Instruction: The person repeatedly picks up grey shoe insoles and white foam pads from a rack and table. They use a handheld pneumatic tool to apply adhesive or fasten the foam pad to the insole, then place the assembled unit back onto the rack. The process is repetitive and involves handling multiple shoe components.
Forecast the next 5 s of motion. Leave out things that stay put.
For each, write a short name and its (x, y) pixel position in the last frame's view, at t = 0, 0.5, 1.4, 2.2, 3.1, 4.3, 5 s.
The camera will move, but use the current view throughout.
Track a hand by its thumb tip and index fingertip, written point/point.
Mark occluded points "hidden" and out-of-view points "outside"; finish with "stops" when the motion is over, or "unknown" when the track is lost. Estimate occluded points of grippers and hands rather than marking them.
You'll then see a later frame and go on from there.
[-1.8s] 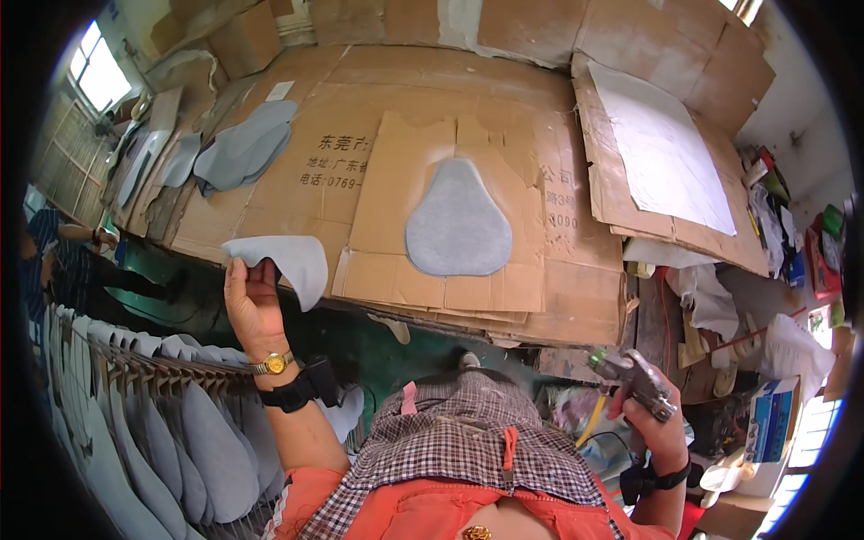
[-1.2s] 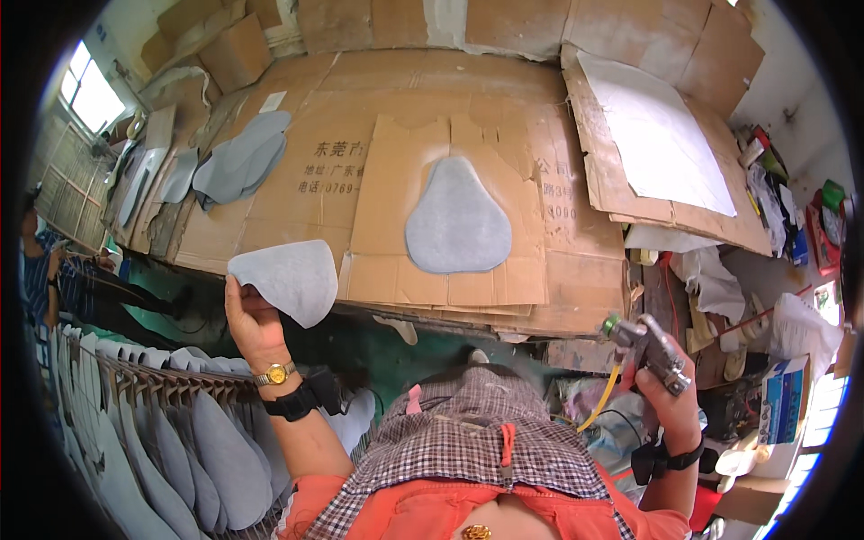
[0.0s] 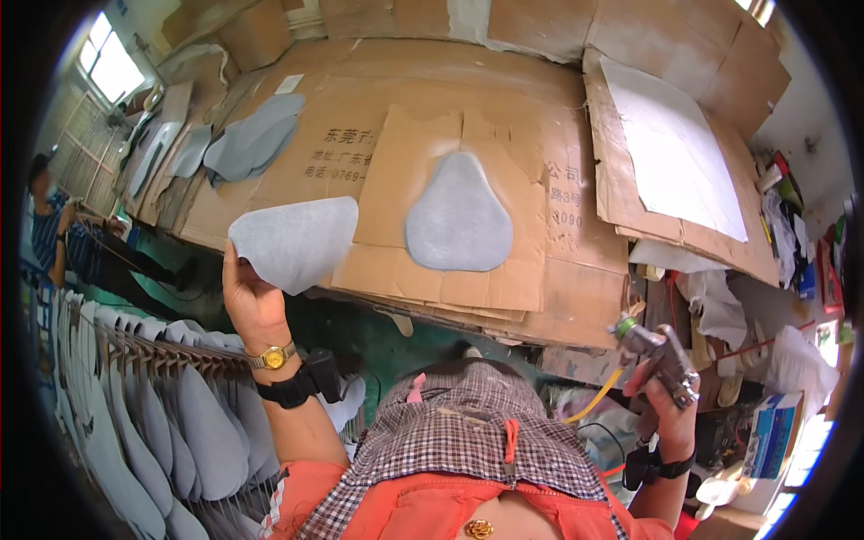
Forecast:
metal pneumatic spray gun: (660, 356) (638, 294) (392, 291) (396, 309) (612, 277) (489, 243) (471, 227)
grey pear-shaped fabric piece: (300, 240) (279, 239) hidden hidden hidden hidden hidden
grey pear-shaped fabric piece: (459, 220) (459, 220) (459, 220) (459, 220) (462, 217) (226, 39) hidden
left hand: (224, 246)/(240, 228) (196, 239)/(205, 221) unknown
right hand: (651, 382)/(654, 337) (633, 316)/(626, 293) (402, 312)/(392, 304) (404, 334)/(382, 308) (604, 298)/(602, 271) (487, 250)/(488, 255) (472, 239)/(476, 248)

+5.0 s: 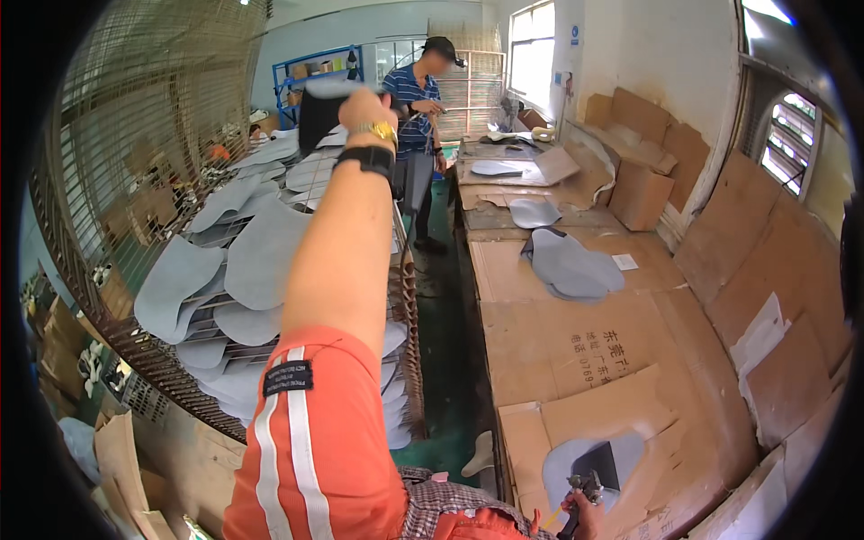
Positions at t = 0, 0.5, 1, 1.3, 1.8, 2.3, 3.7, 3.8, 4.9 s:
metal pneumatic spray gun: (587, 486) (581, 510) outside outside outside outside outside outside outside
left hand: (384, 104)/(376, 105) (492, 161)/(488, 159) (565, 459)/(565, 451) (619, 420)/(618, 423) (543, 410)/(543, 406) (525, 403)/(526, 401) (535, 431)/(538, 427) (536, 433)/(539, 430) (548, 447)/(548, 441)
right hand: (578, 492)/(572, 498) (566, 516)/(571, 508) outside outside outside outside outside outside outside

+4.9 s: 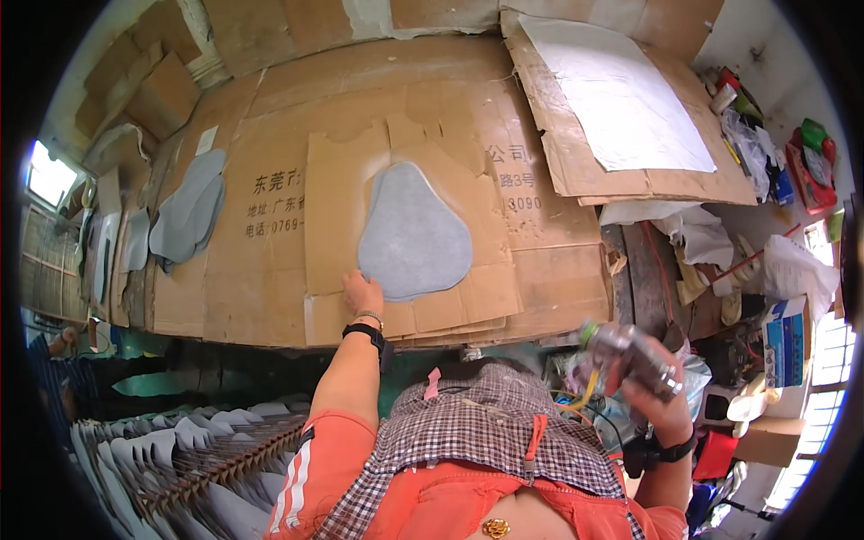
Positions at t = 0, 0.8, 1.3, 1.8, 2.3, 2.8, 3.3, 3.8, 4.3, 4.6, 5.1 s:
metal pneumatic spray gun: (636, 356) (656, 335) (466, 260) (451, 238) (480, 250) (593, 315) (628, 374) (611, 349) (571, 396) (617, 370) (612, 400)
grey pear-shaped fabric piece: (413, 239) (413, 237) (429, 179) (351, 99) (226, 148) (236, 289) (222, 297) (216, 300) (226, 312) (221, 319) (231, 324)
left hand: (369, 279)/(362, 278) (386, 280)/(378, 271) (411, 175)/(404, 163) (288, 74)/(290, 68) (150, 173)/(148, 163) (176, 289)/(172, 277) (175, 298)/(173, 286) (180, 311)/(173, 298) (184, 317)/(180, 303) (186, 329)/(180, 315) (190, 325)/(186, 312)
right hand: (620, 396)/(619, 345) (644, 365)/(640, 320) (466, 277)/(460, 263) (456, 228)/(445, 240) (479, 260)/(475, 263) (580, 341)/(579, 297) (606, 403)/(613, 350) (592, 380)/(604, 326) (560, 429)/(566, 365) (596, 401)/(611, 347) (597, 429)/(605, 367)

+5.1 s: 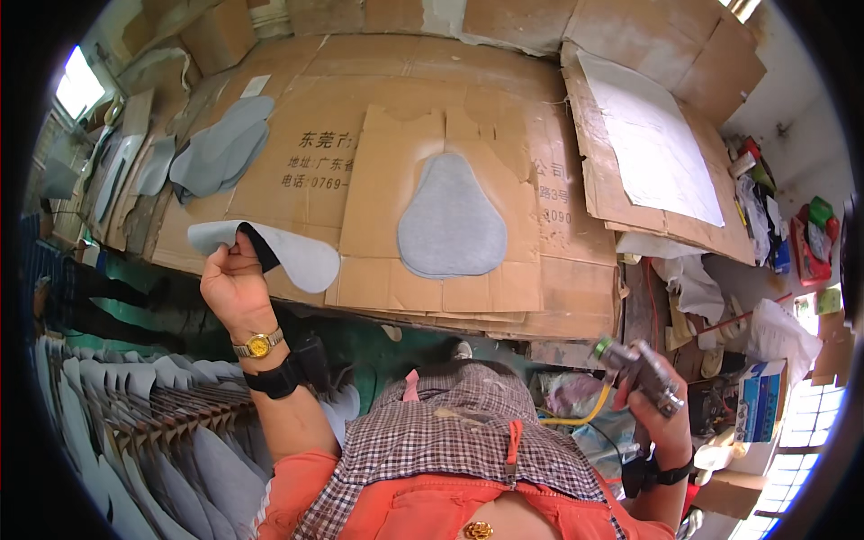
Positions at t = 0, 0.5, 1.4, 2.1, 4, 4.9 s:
metal pneumatic spray gun: (644, 371) (652, 371) (651, 399) (555, 273) (447, 331) (557, 278)
grey pear-shaped fabric piece: (277, 251) (283, 259) (293, 260) (202, 219) hidden hidden
left hand: (219, 247)/(217, 233) (232, 245)/(231, 232) (244, 247)/(241, 231) (188, 227)/(155, 193) (291, 467)/(271, 460) (402, 270)/(399, 270)
right hand: (635, 392)/(636, 347) (641, 398)/(646, 347) (641, 420)/(644, 374) (555, 292)/(540, 271) (458, 353)/(434, 332) (554, 297)/(547, 275)

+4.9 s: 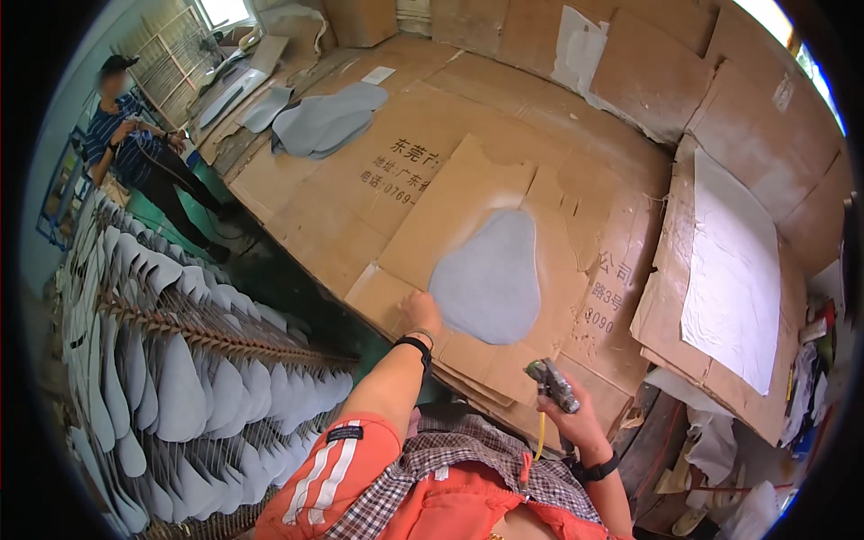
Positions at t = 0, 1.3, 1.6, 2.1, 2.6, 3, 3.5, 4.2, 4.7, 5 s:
metal pneumatic spray gun: (553, 385) (509, 310) (511, 301) (491, 302) (489, 321) (559, 364) (617, 442) (583, 493) (552, 486) (586, 486)
grey pear-shaped fabric piece: (490, 282) (481, 180) (277, 131) hidden (94, 391) (94, 391) (94, 391) hidden hidden hidden
left hand: (431, 303)/(428, 303) (420, 140)/(425, 137) (156, 134)/(175, 110) unknown
right hand: (539, 402)/(547, 377) (515, 288)/(507, 296) (514, 283)/(506, 291) (488, 299)/(480, 299) (485, 333)/(483, 334) (547, 382)/(548, 361) (597, 460)/(616, 421) (558, 504)/(589, 475) (522, 498)/(555, 464) (559, 497)/(589, 469)

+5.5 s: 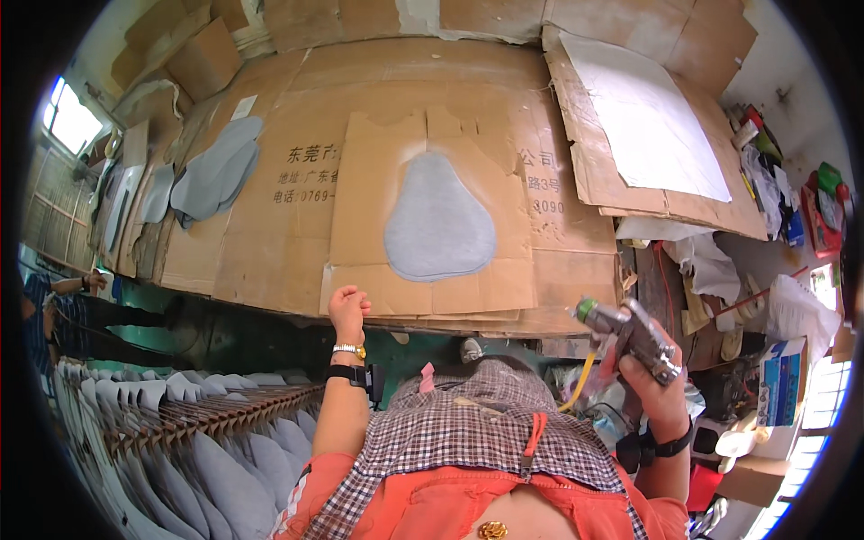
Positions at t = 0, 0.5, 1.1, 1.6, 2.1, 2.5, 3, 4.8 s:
metal pneumatic spray gun: (635, 336) (630, 352) (651, 314) (665, 324) (668, 324) (674, 299) (640, 327) (541, 237)
grey pear-shaped fabric piece: (437, 224) (437, 224) (437, 224) (437, 224) (437, 224) (444, 216) (393, 163) hidden
grey pear-shaped fabric piece: hidden hidden hidden hidden hidden hidden (441, 228) (402, 280)
left hand: (359, 293)/(357, 288) (364, 288)/(363, 285) (393, 267)/(389, 257) (390, 260)/(389, 261) (397, 266)/(387, 260) (399, 245)/(399, 242) (322, 164)/(320, 158) unknown
right hand: (622, 360)/(623, 311) (621, 379)/(617, 332) (643, 338)/(639, 296) (656, 351)/(652, 312) (660, 350)/(656, 308) (668, 323)/(662, 286) (633, 355)/(628, 308) (388, 245)/(383, 245)

